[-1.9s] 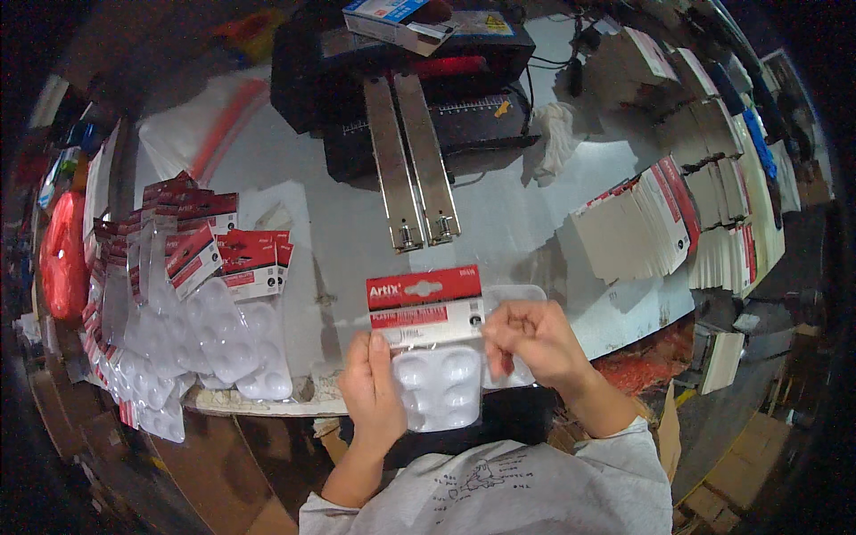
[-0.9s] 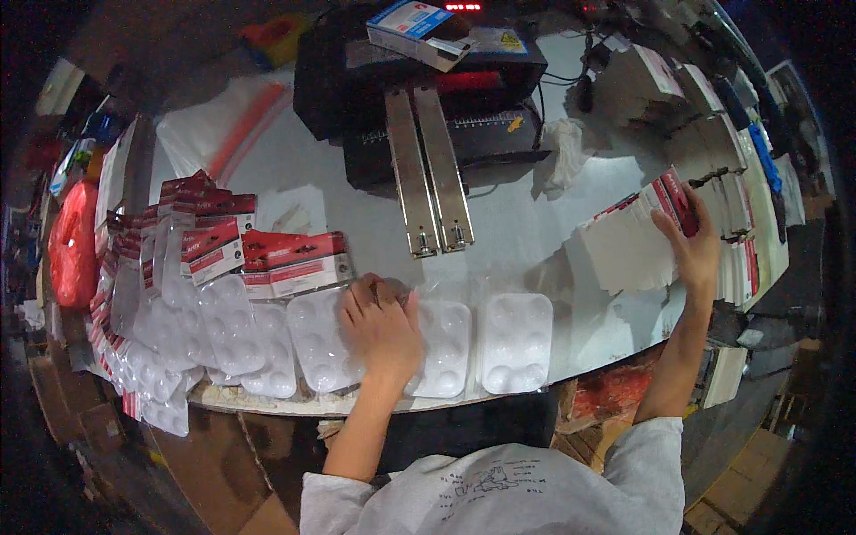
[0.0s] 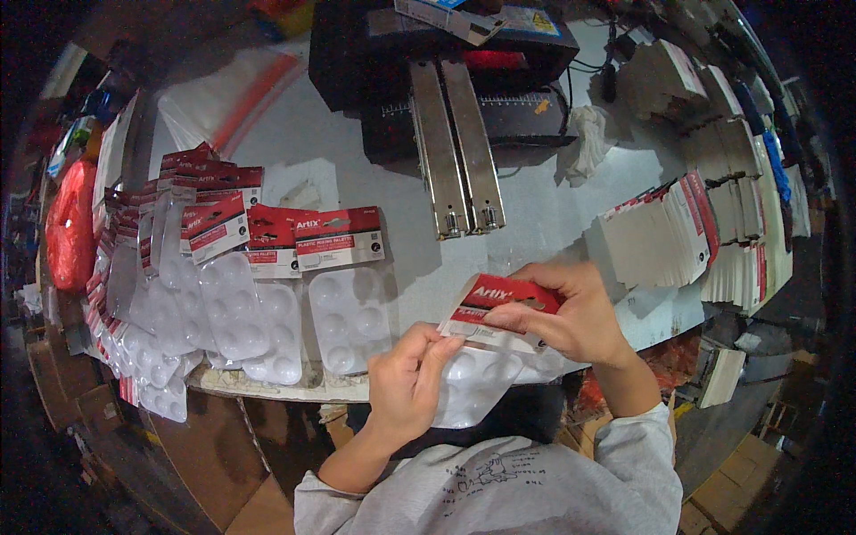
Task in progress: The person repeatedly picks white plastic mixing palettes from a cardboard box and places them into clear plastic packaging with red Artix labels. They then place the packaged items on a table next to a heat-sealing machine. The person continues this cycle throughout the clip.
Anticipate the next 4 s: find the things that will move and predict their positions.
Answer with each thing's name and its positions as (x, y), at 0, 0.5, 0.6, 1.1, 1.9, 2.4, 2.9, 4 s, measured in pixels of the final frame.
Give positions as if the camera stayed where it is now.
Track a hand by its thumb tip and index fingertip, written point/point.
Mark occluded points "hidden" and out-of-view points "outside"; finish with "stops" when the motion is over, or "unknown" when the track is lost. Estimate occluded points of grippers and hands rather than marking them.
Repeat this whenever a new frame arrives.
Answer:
white palette in clear bag: (475, 379) (454, 366) (454, 364) (456, 332) (463, 313) (311, 313) stops
white palette in clear bag: (542, 361) (542, 361) (542, 361) (542, 361) (542, 361) (542, 361) (527, 337) (473, 356)
red Artix header card: (502, 312) (466, 285) (464, 282) (449, 254) (444, 217) (292, 226) stops
red Artix header card: hidden hidden hidden hidden hidden (708, 205) (727, 236) (465, 287)
left hand: (454, 337)/(452, 341) (409, 315)/(421, 327) (407, 315)/(418, 329) (397, 277)/(410, 286) (398, 243)/(411, 262) (315, 285)/(280, 264) (477, 297)/(465, 294) (415, 314)/(426, 326)
right hand: (494, 317)/(500, 296) (522, 317)/(514, 315) (524, 318)/(512, 320) (508, 273)/(505, 285) (511, 237)/(503, 246) (680, 206)/(709, 178) (673, 230)/(705, 214) (528, 317)/(518, 325)

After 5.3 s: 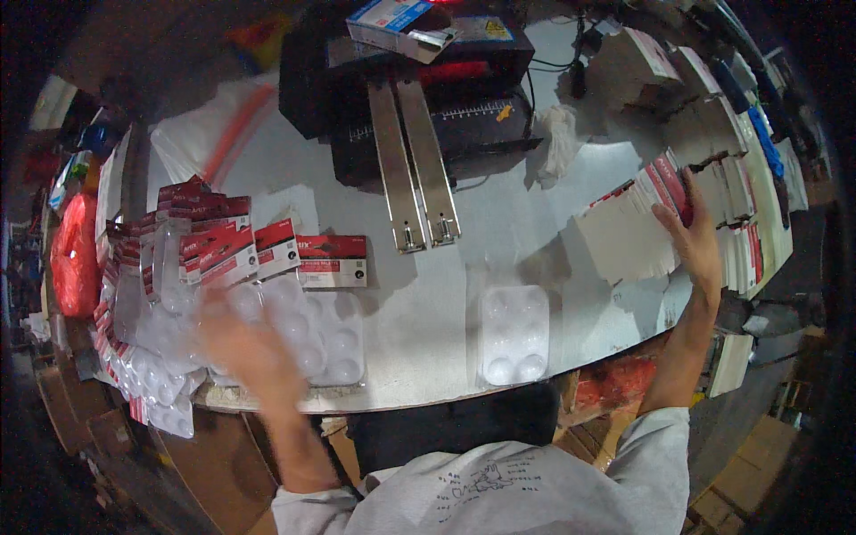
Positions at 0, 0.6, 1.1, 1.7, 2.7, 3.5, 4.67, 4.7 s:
white palette in clear bag: (515, 334) (468, 327) (460, 379) (470, 373) (441, 326) (311, 321) stops
white palette in clear bag: hidden hidden (446, 299) (446, 299) (446, 299) (446, 299) (460, 377) (449, 376)
red Artix header card: (671, 187) (634, 229) (485, 290) (482, 309) (414, 240) (295, 246) stops
red Artix header card: hidden hidden hidden hidden hidden (668, 184) (476, 312) (465, 307)
left hand: (290, 297)/(263, 285) (420, 297)/(418, 285) (444, 334)/(448, 325) (433, 334)/(433, 345) (373, 274)/(387, 287) (397, 302)/(365, 281) (421, 331)/(426, 339) (414, 329)/(420, 337)
right hand: (660, 203)/(688, 170) (619, 260)/(656, 213) (486, 309)/(497, 291) (496, 322)/(504, 298) (477, 257)/(472, 266) (646, 198)/(676, 168) (505, 289)/(508, 280) (507, 296)/(509, 292)

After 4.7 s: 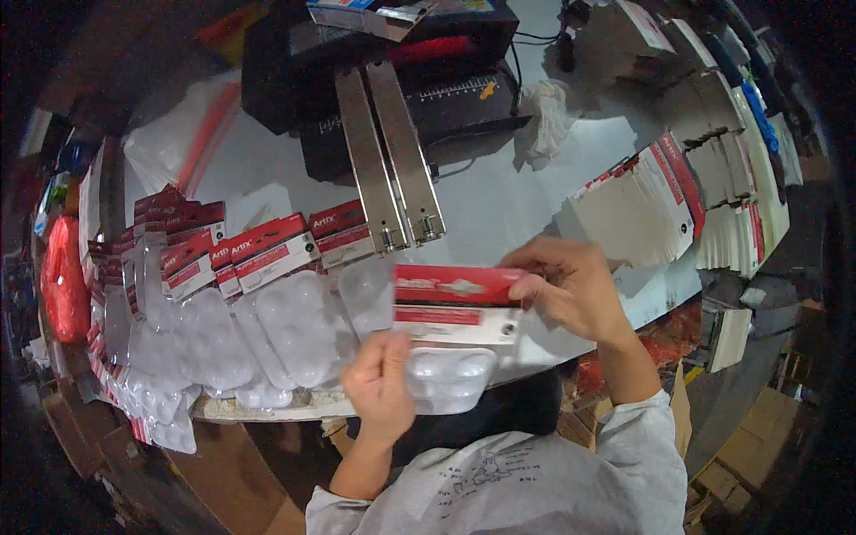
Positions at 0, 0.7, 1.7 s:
white palette in clear bag: (445, 379) (430, 347) (316, 340)
red Artix header card: (457, 305) (404, 261) (259, 266)
left hand: (404, 332)/(412, 339) (360, 298)/(377, 297) (296, 306)/(255, 278)
right hand: (502, 291)/(504, 286) (469, 277)/(463, 286) (390, 325)/(407, 266)

